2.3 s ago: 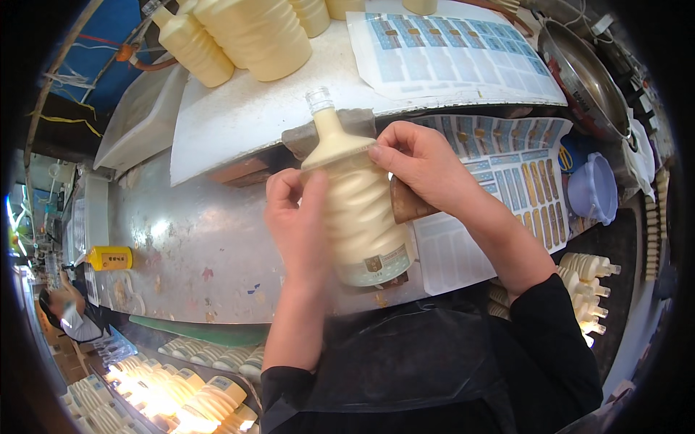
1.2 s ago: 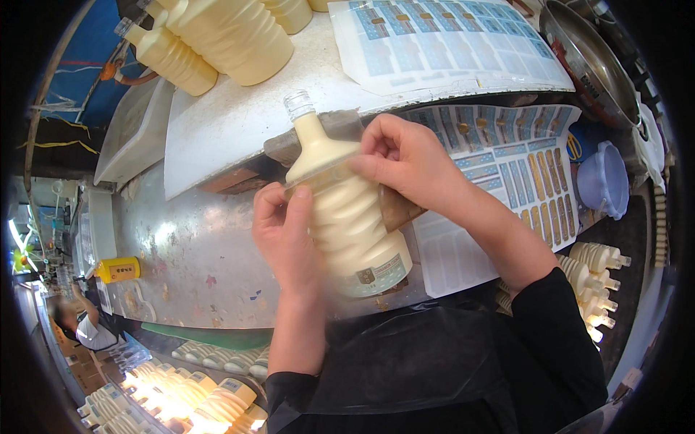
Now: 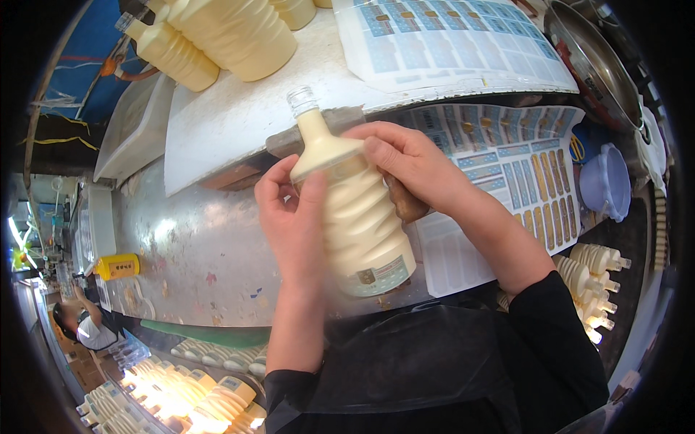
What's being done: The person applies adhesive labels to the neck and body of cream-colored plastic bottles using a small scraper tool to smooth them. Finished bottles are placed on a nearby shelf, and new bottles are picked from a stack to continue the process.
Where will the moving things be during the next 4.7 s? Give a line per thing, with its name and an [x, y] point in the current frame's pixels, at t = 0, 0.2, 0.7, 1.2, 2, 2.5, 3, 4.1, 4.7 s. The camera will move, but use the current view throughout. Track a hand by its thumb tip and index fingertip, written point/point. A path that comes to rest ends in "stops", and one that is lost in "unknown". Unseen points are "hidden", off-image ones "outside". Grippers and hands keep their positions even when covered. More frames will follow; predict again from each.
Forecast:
small brown scraper: [406, 201] [404, 208] [404, 209] [387, 155] [397, 185] [409, 223] [408, 223] [411, 216] [418, 209]
left hand: [315, 174]/[295, 161] [316, 174]/[296, 161] [315, 174]/[295, 161] [317, 175]/[296, 161] [299, 173]/[295, 159] [290, 171]/[302, 158] [293, 172]/[303, 158] [299, 169]/[308, 157] [282, 178]/[307, 157]
right hand: [358, 151]/[345, 139] [358, 154]/[343, 142] [356, 157]/[345, 142] [387, 136]/[373, 117] [394, 140]/[384, 132] [359, 162]/[361, 140] [360, 161]/[363, 139] [358, 158]/[366, 142] [365, 152]/[365, 139]

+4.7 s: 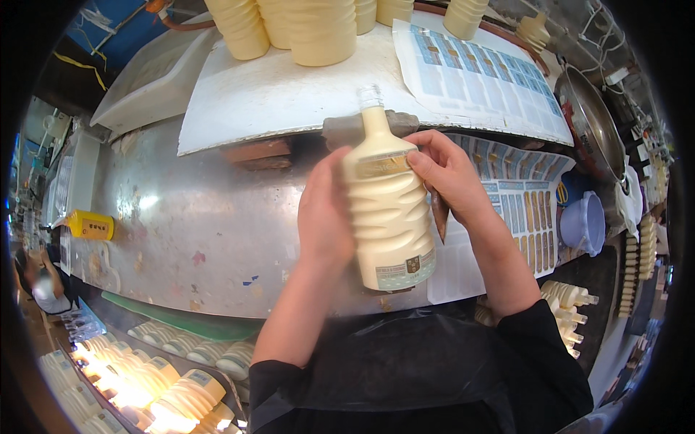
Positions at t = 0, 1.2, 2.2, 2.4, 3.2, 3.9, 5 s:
small brown scraper: [440, 215] [433, 158] [364, 187] [368, 174] [350, 117] [434, 115] [421, 120]
left hand: [319, 163]/[344, 150] [354, 162]/[347, 149] [322, 163]/[343, 151] [323, 164]/[349, 152] [324, 162]/[355, 152] [347, 160]/[338, 151] [343, 162]/[343, 155]
right hand: [406, 156]/[402, 146] [436, 150]/[431, 124] [367, 231]/[355, 217] [373, 227]/[364, 213] [358, 140]/[356, 104] [435, 119]/[435, 91] [429, 129]/[429, 105]

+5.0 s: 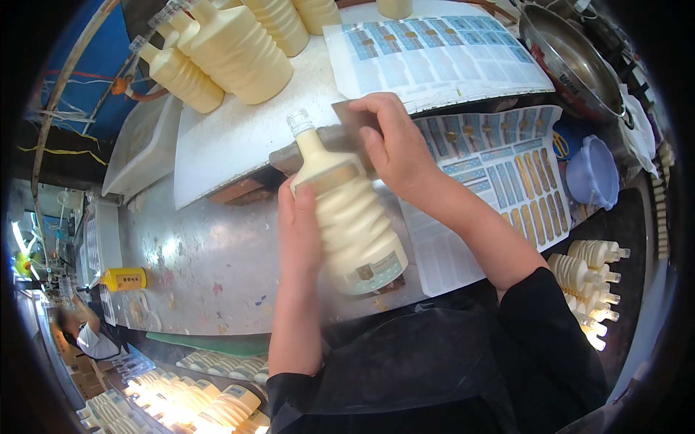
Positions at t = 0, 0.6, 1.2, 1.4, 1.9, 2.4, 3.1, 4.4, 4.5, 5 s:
cream ribbed bottle: [346, 217] [353, 216] [351, 214] [359, 210] [346, 219] [348, 211] [355, 248] outside outside hidden
small brown scraper: [356, 125] [332, 130] [294, 134] [356, 127] [299, 139] [335, 135] [385, 113] [355, 103] [354, 114] [401, 152]
gold label strip: [330, 179] [326, 181] [337, 175] [340, 173] [334, 175] [329, 176] [347, 265] hidden hidden hidden
left hand: [302, 185]/[308, 175] [292, 194]/[332, 179] [299, 187]/[319, 173] [314, 180]/[319, 168] [293, 184]/[309, 166] [290, 179]/[311, 163] [323, 236]/[310, 211] unknown
right hand: [367, 131]/[359, 107] [343, 132]/[334, 110] [315, 156]/[300, 136] [365, 130]/[355, 107] [312, 149]/[304, 129] [347, 143]/[338, 123] [393, 108]/[382, 81] [362, 102]/[346, 73] [362, 112]/[346, 83] [413, 151]/[398, 111]

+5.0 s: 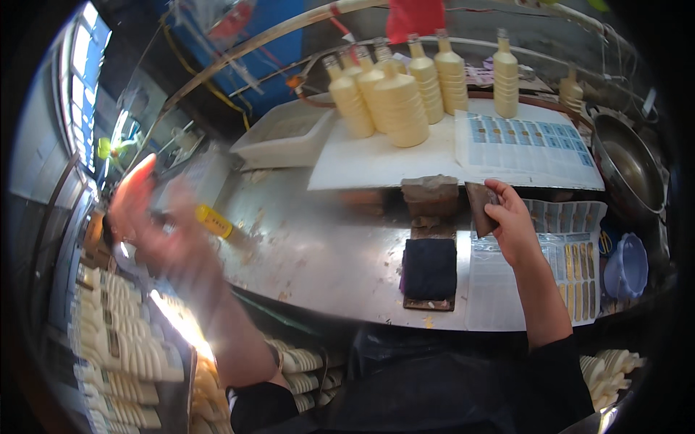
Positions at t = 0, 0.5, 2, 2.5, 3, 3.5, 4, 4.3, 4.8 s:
cream ribbed bottle: [400, 109] [399, 109] [420, 241] [417, 239] [419, 237] [420, 236] [420, 236] [421, 238] [433, 247]
small brown scraper: [482, 208] [512, 245] [511, 332] hidden hidden hidden hidden hidden [461, 238]
blue label strip: [523, 255] [523, 255] [523, 255] [523, 255] [520, 259] [505, 289] [505, 293] [507, 312] [429, 194]
left hand: [183, 183]/[149, 165] [392, 66]/[374, 62] [426, 244]/[395, 204] [425, 252]/[394, 213] [426, 250]/[398, 212] [427, 249]/[399, 211] [428, 247]/[399, 211] [418, 241]/[399, 217] [424, 240]/[400, 207]
right hand: [490, 207]/[487, 181] [516, 253]/[513, 219] [516, 296]/[516, 294] [508, 280]/[509, 268] [517, 299]/[517, 281] [504, 325]/[508, 305] [496, 336]/[505, 313] [504, 338]/[504, 330] [453, 221]/[443, 213]

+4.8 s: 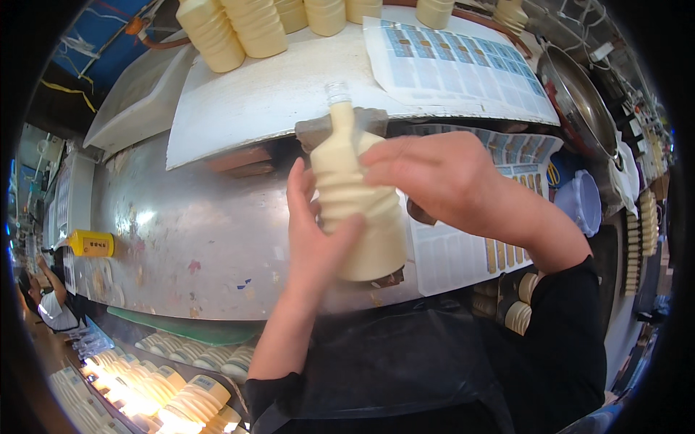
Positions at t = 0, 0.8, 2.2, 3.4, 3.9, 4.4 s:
small brown scraper: [420, 212] [422, 188] [415, 207] [416, 206] [416, 204] [410, 212]
blue label strip: [357, 146] [357, 161] [359, 162] [360, 162] [358, 161] [351, 164]
left hand: [352, 210]/[303, 162] [328, 161]/[317, 149] [329, 162]/[322, 148] [329, 164]/[321, 149] [323, 163]/[318, 150] [325, 166]/[313, 151]
right hand: [401, 183]/[385, 174] [407, 163]/[392, 157] [378, 151]/[380, 142] [379, 153]/[378, 142] [386, 143]/[373, 141] [376, 154]/[368, 145]

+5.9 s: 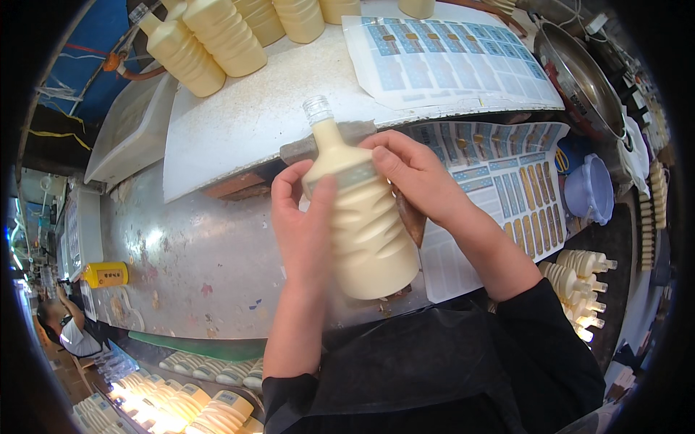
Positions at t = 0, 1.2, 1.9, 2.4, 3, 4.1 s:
small brown scraper: [413, 219] [415, 260] [422, 249] [421, 219] [416, 215] [321, 199]
blue label strip: [347, 178] [332, 184] [349, 177] [353, 173] [349, 175] [354, 172]
left hand: [326, 179]/[310, 168] [344, 228]/[299, 181] [366, 220]/[308, 181] [315, 189]/[303, 170] [299, 182]/[301, 169] [304, 182]/[309, 166]
right hand: [367, 160]/[362, 152] [400, 194]/[383, 168] [399, 192]/[383, 164] [384, 157]/[377, 148] [374, 158]/[372, 152] [355, 226]/[331, 208]

